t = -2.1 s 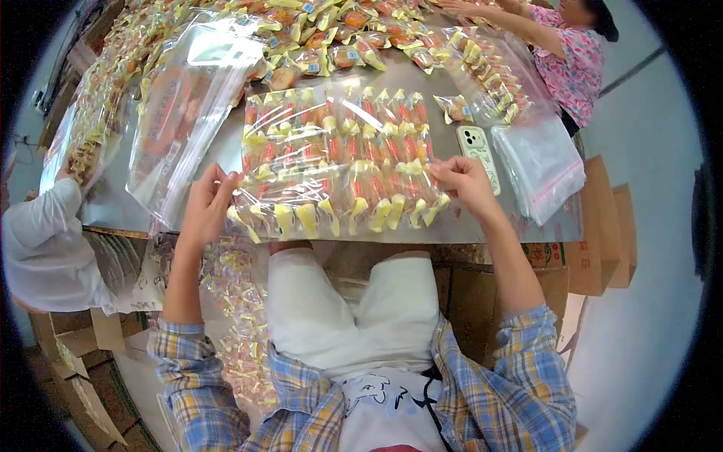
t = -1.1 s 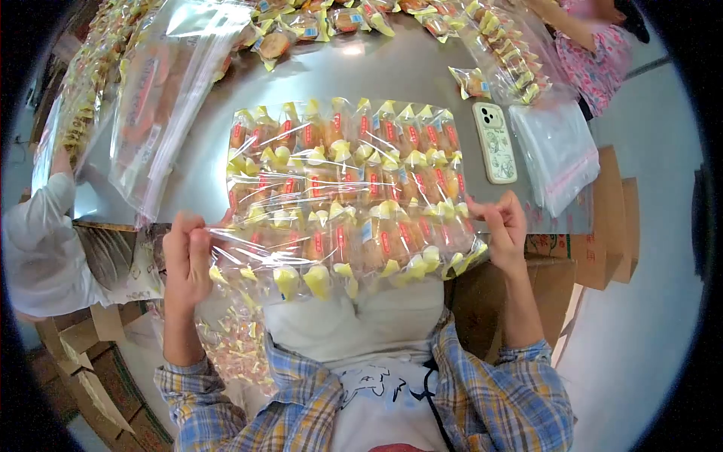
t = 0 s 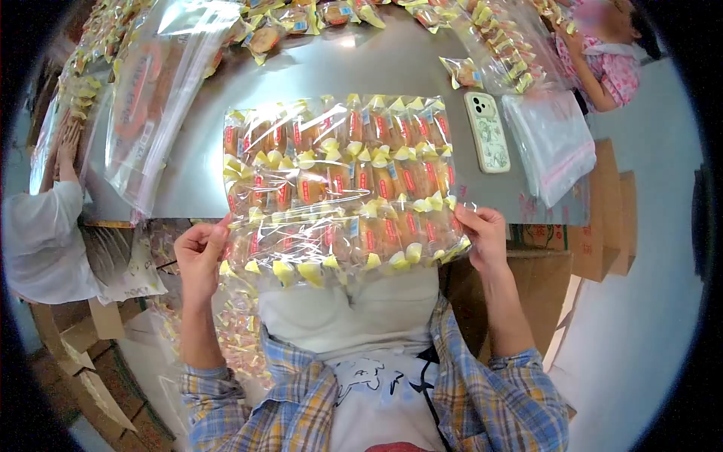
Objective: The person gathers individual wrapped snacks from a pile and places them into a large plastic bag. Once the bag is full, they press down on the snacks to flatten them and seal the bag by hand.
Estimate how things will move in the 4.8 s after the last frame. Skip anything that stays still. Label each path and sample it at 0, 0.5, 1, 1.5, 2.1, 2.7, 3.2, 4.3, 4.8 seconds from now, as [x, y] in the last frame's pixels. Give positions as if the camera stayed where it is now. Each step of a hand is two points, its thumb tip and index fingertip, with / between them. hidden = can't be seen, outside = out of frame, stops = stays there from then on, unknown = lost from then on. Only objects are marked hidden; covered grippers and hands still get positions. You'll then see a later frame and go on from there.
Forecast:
large clear plastic bag filled with wrapped snacks: [341, 186] [342, 189] [340, 185] [338, 185] [339, 184] [336, 191] [335, 203] [343, 209] [341, 206]
left hand: [219, 224]/[224, 239] [223, 227]/[225, 241] [235, 220]/[230, 228] [232, 227]/[226, 233] [232, 219]/[269, 205] [228, 232]/[248, 222] [341, 288]/[321, 250] [313, 264]/[294, 259] [312, 251]/[294, 246]
right hand: [458, 208]/[460, 218] [462, 210]/[455, 214] [456, 207]/[470, 219] [455, 207]/[457, 211] [427, 219]/[442, 220] [442, 219]/[451, 201] [371, 267]/[367, 234] [381, 251]/[390, 242] [381, 241]/[389, 236]

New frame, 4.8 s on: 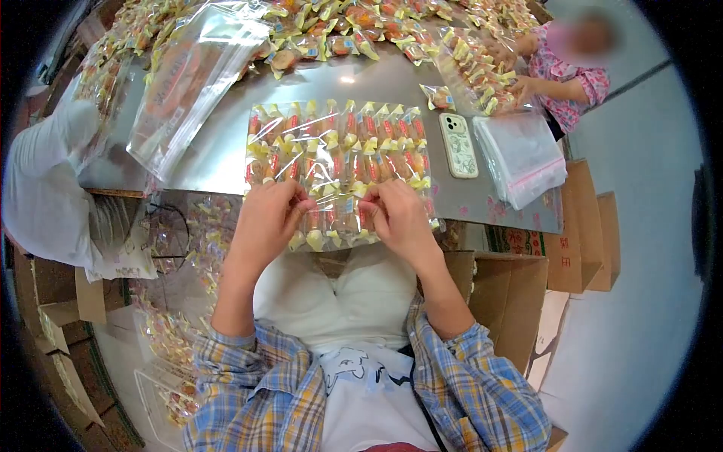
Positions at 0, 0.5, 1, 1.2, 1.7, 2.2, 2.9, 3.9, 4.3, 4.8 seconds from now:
large clear plastic bag filled with wrapped snacks: [338, 172] [335, 172] [336, 172] [336, 172] [339, 173] [351, 164] [352, 100] [359, 112] stops
left hand: [312, 205]/[298, 200] [315, 213]/[295, 209] [315, 220]/[294, 208] [310, 253]/[303, 234] [303, 242]/[316, 227] [293, 192]/[312, 151] [323, 63]/[315, 26] [328, 37]/[311, 32] [310, 41]/[294, 43] [310, 26]/[296, 30]
right hand: [367, 205]/[373, 200] [344, 224]/[364, 198] [343, 232]/[359, 206] [347, 248]/[355, 224] [360, 239]/[348, 222] [433, 200]/[430, 136] [374, 60]/[386, 33] [406, 59]/[415, 55] [422, 53]/[432, 46] [415, 81]/[430, 50]

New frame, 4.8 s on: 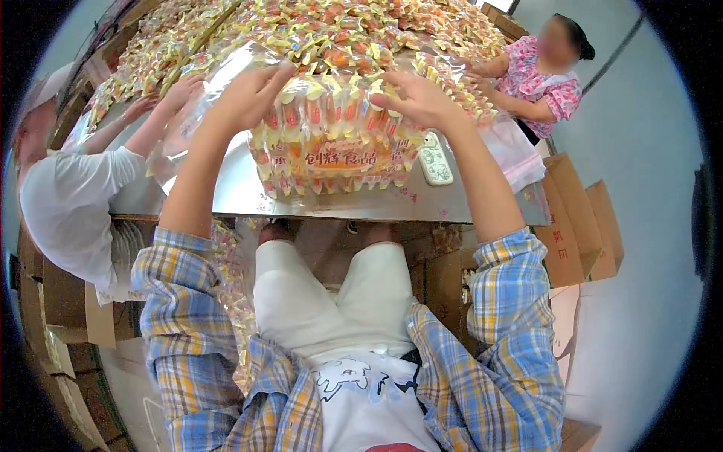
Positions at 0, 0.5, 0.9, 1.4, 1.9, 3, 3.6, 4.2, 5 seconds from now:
large clear plastic bag filled with wrapped snacks: [337, 136] [337, 139] [348, 132] [344, 166] [346, 170] [354, 181] [362, 178] [353, 167] [344, 162]
left hand: [290, 72]/[281, 76] [290, 76]/[279, 84] [297, 160]/[287, 137] [312, 174]/[307, 155] [332, 158]/[323, 133] [342, 158]/[330, 133] [315, 142]/[311, 131] [288, 261]/[298, 269] [334, 237]/[325, 214]
right hand: [371, 103]/[386, 78] [367, 102]/[387, 85] [382, 160]/[401, 120] [346, 203]/[349, 181] [336, 201]/[340, 195] [357, 251]/[355, 244] [361, 276]/[354, 262] [298, 232]/[292, 227] [369, 224]/[385, 195]

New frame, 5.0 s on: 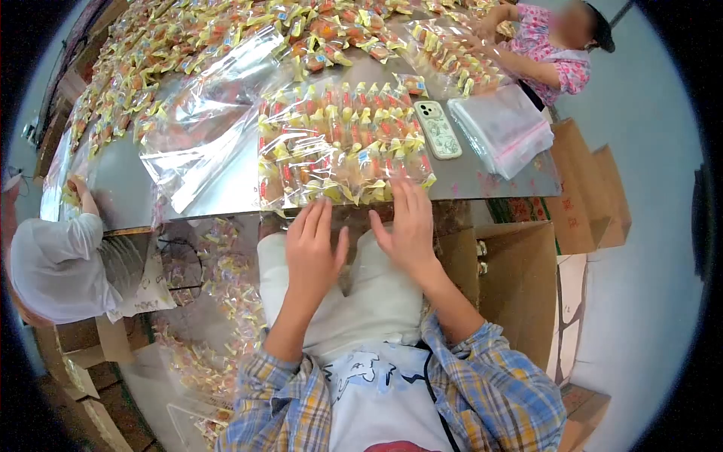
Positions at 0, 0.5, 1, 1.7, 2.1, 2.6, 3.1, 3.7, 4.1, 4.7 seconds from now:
large clear plastic bag filled with wrapped snacks: [342, 145] [342, 141] [342, 143] [342, 145] [342, 142] [344, 135] [344, 133] [343, 133] [343, 133] [350, 130]
left hand: [339, 229]/[327, 206] [335, 197]/[323, 169] [343, 203]/[331, 168] [330, 195]/[338, 170] [323, 191]/[323, 163] [327, 181]/[320, 154] [342, 179]/[354, 146] [348, 164]/[354, 143] [348, 168]/[354, 147] [356, 171]/[363, 142]
right hand: [377, 211]/[392, 179] [356, 199]/[360, 165] [358, 204]/[352, 175] [356, 198]/[359, 171] [344, 195]/[336, 169] [347, 177]/[336, 151] [376, 182]/[376, 151] [383, 170]/[378, 147] [376, 172]/[371, 149] [424, 170]/[430, 153]

